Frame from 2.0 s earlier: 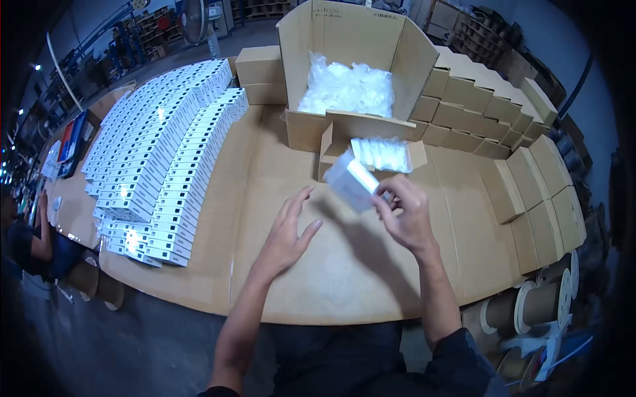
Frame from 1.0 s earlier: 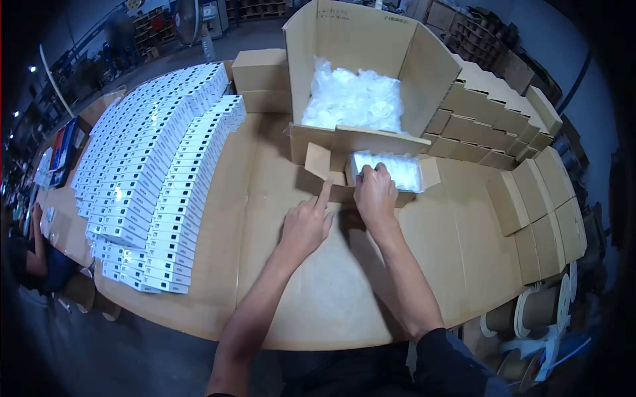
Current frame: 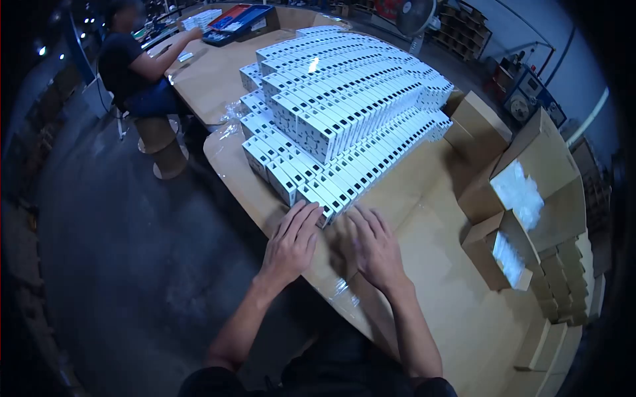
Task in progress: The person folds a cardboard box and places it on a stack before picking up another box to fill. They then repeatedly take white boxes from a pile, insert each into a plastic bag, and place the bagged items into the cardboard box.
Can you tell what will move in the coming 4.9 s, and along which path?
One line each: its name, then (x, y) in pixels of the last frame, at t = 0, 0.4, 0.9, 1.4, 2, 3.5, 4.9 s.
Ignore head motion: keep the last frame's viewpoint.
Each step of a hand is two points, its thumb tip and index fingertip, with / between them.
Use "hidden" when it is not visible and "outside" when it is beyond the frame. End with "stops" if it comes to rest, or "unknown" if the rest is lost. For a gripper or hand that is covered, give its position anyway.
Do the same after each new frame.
white box with logo: (313, 211) (307, 215) (360, 255) (539, 241) (532, 198) (475, 319) (500, 308)
clear plastic bag: hidden hidden hidden hidden (533, 194) (467, 320) (444, 319)
left hand: (313, 237)/(319, 212) (304, 230)/(315, 210) (358, 276)/(376, 270) (531, 219)/(530, 210) (535, 184)/(530, 180) (499, 290)/(493, 276) (433, 334)/(440, 313)
right hand: (357, 240)/(354, 215) (346, 231)/(339, 207) (401, 284)/(399, 254) (543, 253)/(541, 245) (532, 206)/(535, 204) (471, 344)/(469, 342) (512, 331)/(533, 323)

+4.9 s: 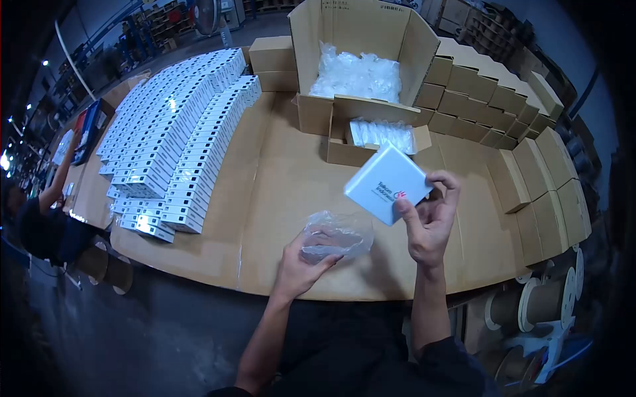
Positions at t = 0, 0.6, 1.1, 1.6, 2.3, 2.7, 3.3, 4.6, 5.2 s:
white box with logo: (388, 185) (338, 226) (324, 231) (329, 243) (330, 244) (326, 240) (331, 248) (351, 121) (347, 131)
clear plastic bag: (336, 236) (333, 252) (325, 251) (327, 239) (330, 242) (325, 238) (329, 247) (349, 121) (347, 130)
left hand: (336, 257)/(327, 234) (335, 260)/(329, 238) (304, 241)/(313, 228) (294, 239)/(310, 229) (313, 234)/(325, 232) (301, 229)/(314, 231) (321, 255)/(319, 229) (324, 172)/(329, 138) (325, 175)/(328, 139)
right hand: (401, 200)/(427, 170) (346, 214)/(355, 203) (360, 224)/(355, 219) (357, 230)/(354, 224) (343, 242)/(338, 233) (335, 259)/(330, 242) (338, 259)/(337, 241) (352, 129)/(357, 125) (347, 139)/(353, 141)

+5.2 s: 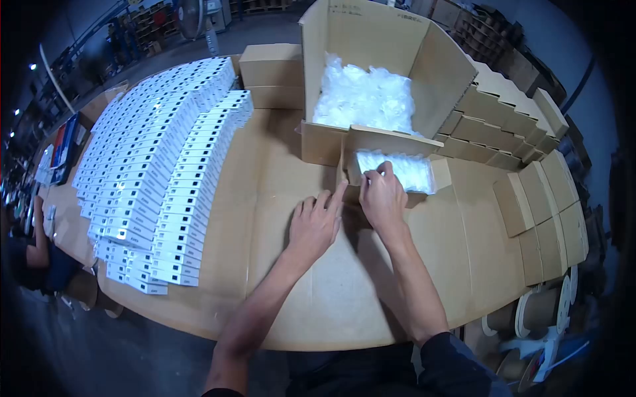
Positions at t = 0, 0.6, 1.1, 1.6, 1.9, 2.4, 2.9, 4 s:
white box with logo: (176, 279) (176, 279) (175, 287) (210, 287) (330, 214) (406, 70) (427, 87) (384, 277)
clear plastic bag: hidden hidden hidden hidden hidden (339, 63) (383, 73) (367, 309)
left hand: (337, 221)/(342, 182) (189, 305)/(179, 293) (176, 304)/(169, 289) (215, 317)/(210, 316) (317, 263)/(327, 247) (348, 70)/(335, 72) (366, 66)/(360, 64) (376, 317)/(362, 307)
right hand: (363, 180)/(368, 180) (227, 270)/(204, 249) (201, 279)/(171, 260) (239, 310)/(220, 273) (338, 231)/(323, 220) (402, 75)/(395, 71) (414, 99)/(423, 78) (378, 313)/(382, 304)

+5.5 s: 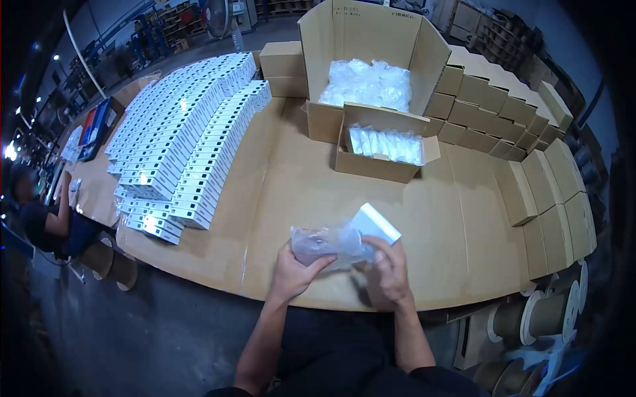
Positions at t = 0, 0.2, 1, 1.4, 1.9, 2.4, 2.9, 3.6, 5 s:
white box with logo: (373, 231) (393, 214) (356, 222) (326, 235) (321, 244) (315, 236) (317, 240) (330, 249) (333, 247)
clear plastic bag: (328, 245) (335, 253) (331, 257) (333, 262) (329, 274) (319, 264) (321, 258) (330, 244) (333, 247)
left hand: (335, 257)/(323, 240) (337, 267)/(325, 247) (337, 267)/(319, 231) (337, 265)/(315, 229) (298, 246)/(307, 233) (287, 240)/(291, 224) (290, 236)/(292, 218) (302, 238)/(295, 214) (320, 255)/(324, 241)
right hand: (372, 254)/(365, 240) (402, 227)/(415, 201) (373, 227)/(367, 227) (346, 246)/(336, 234) (340, 259)/(325, 236) (335, 239)/(339, 235) (342, 238)/(343, 234) (357, 229)/(358, 228) (351, 255)/(350, 236)

